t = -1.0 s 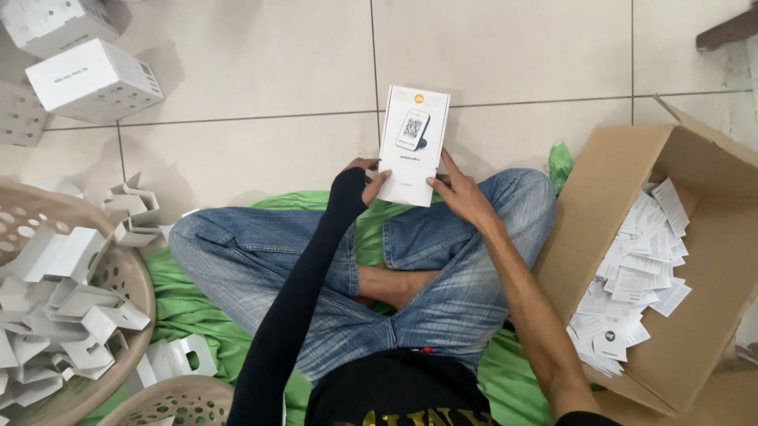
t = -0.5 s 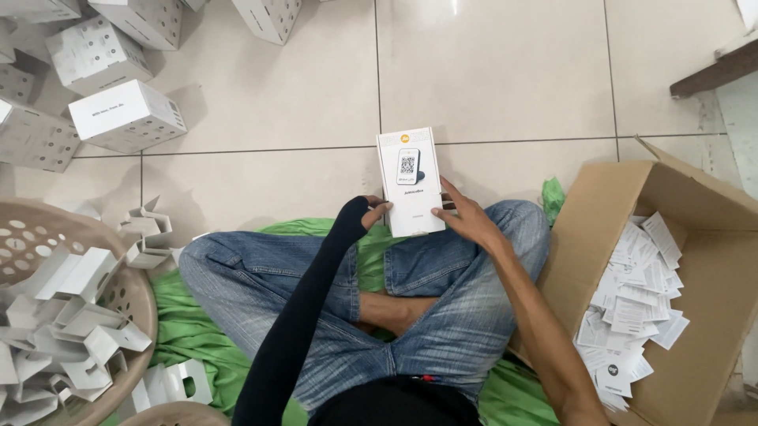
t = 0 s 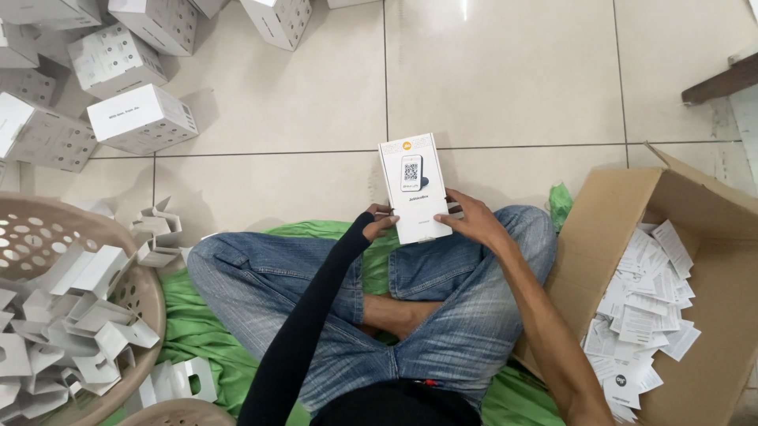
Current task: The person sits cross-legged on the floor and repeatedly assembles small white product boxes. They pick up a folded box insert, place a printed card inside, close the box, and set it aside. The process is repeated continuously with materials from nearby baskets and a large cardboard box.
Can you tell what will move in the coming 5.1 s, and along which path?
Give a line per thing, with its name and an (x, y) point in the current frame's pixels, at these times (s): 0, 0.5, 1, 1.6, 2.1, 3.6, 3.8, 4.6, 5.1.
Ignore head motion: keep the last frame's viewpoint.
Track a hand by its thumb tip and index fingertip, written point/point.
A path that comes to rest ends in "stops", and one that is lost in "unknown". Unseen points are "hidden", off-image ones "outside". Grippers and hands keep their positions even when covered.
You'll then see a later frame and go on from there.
white product box with QR picture: (416, 188) (412, 165) outside outside outside outside outside hidden hidden
white product box with QR picture: (277, 19) (277, 19) outside (403, 194) (399, 202) (428, 227) (430, 224) (421, 205) (406, 213)
bunch of printed white cards: hidden hidden hidden hidden hidden hidden hidden (693, 260) (596, 295)
left hand: (397, 219)/(389, 211) (395, 199)/(398, 164) (286, 12)/outside (392, 240)/(404, 223) (380, 205)/(386, 173) (392, 238)/(389, 193) (403, 245)/(409, 205) (454, 223)/(461, 194) (566, 268)/(568, 263)
right hand: (436, 219)/(445, 189) (435, 200)/(432, 169) (405, 179)/(419, 135) (445, 197)/(436, 189) (415, 244)/(415, 221) (479, 184)/(464, 171) (490, 205)/(474, 188) (699, 288)/(696, 271) (618, 316)/(643, 290)

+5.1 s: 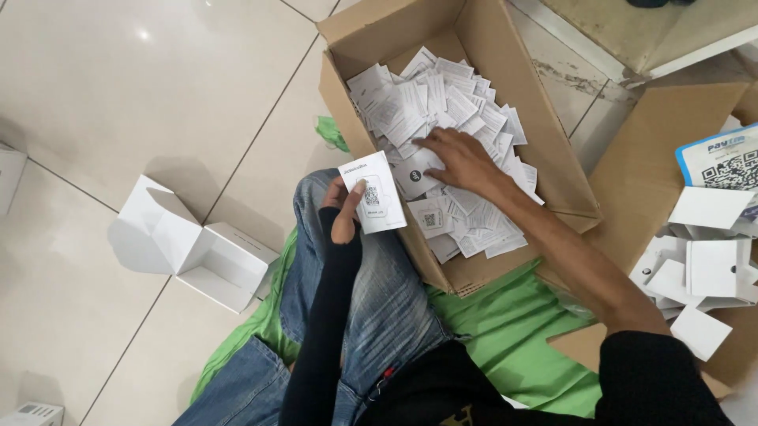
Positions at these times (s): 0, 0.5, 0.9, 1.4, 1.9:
bunch of printed white cards: (374, 193) (344, 190) (323, 226) (281, 260) outside
left hand: (358, 186)/(359, 178) (335, 183)/(329, 172) (297, 217)/(303, 206) (290, 255)/(283, 250) outside
right hand: (427, 173)/(415, 140) (392, 121)/(386, 113) (336, 196)/(323, 174) (266, 258)/(250, 233) outside

